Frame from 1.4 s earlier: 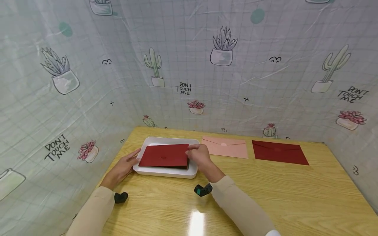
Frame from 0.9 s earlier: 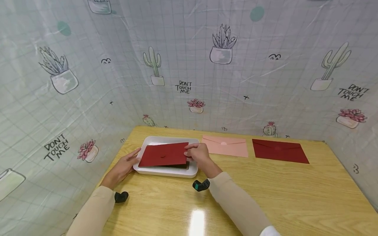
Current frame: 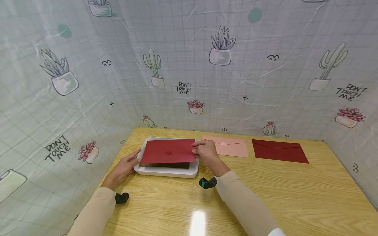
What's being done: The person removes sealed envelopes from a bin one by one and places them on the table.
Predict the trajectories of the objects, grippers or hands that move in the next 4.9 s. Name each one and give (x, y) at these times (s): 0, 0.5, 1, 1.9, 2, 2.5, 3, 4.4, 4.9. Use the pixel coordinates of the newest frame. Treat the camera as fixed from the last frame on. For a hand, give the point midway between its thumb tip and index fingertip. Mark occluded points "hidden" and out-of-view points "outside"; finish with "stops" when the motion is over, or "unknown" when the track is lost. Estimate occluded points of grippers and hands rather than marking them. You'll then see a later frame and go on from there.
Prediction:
red envelope: (169, 151) (175, 149) (181, 149) (198, 151) (200, 152) (209, 152) (216, 153) (240, 155) (249, 157)
right hand: (190, 148) (197, 146) (204, 146) (221, 147) (223, 148) (232, 148) (239, 149) (261, 152) (271, 154)

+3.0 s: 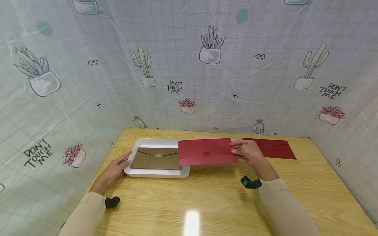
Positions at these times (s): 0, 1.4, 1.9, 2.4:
red envelope: (207, 152) (230, 153) (239, 155) (247, 156)
right hand: (229, 148) (251, 150) (260, 152) (268, 154)

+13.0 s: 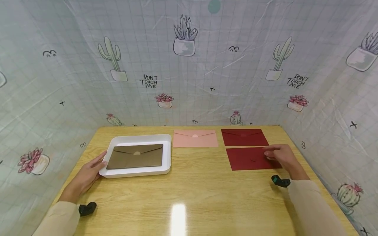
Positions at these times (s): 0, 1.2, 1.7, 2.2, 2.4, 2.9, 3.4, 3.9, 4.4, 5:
right hand: (263, 150) (241, 150) (229, 150) (220, 149) (217, 150) (210, 151) (202, 153) (197, 154) (192, 154) (182, 154)

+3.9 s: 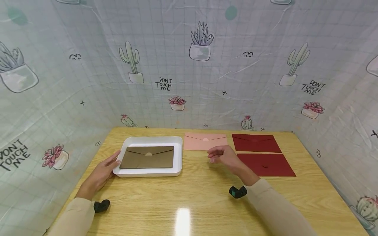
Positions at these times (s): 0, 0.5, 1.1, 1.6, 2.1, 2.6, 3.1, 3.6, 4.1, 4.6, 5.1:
right hand: (208, 157) (204, 156) (194, 156) (185, 156) (177, 152) (172, 148) (171, 143) (171, 142) (168, 149) (166, 150) (164, 151)

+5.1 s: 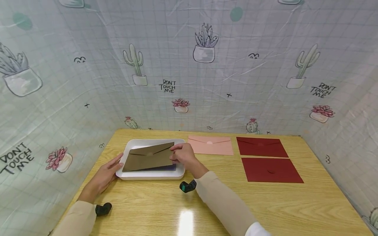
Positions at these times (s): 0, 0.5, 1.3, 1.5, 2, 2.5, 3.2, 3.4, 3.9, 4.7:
gold-brown envelope: (149, 157) (150, 155) (155, 150) (156, 150) (161, 150) (168, 150) (174, 152) (176, 153) (182, 153) (190, 155)
right hand: (167, 154) (169, 153) (176, 149) (178, 149) (183, 149) (191, 150) (197, 151) (199, 152) (205, 153) (214, 155)

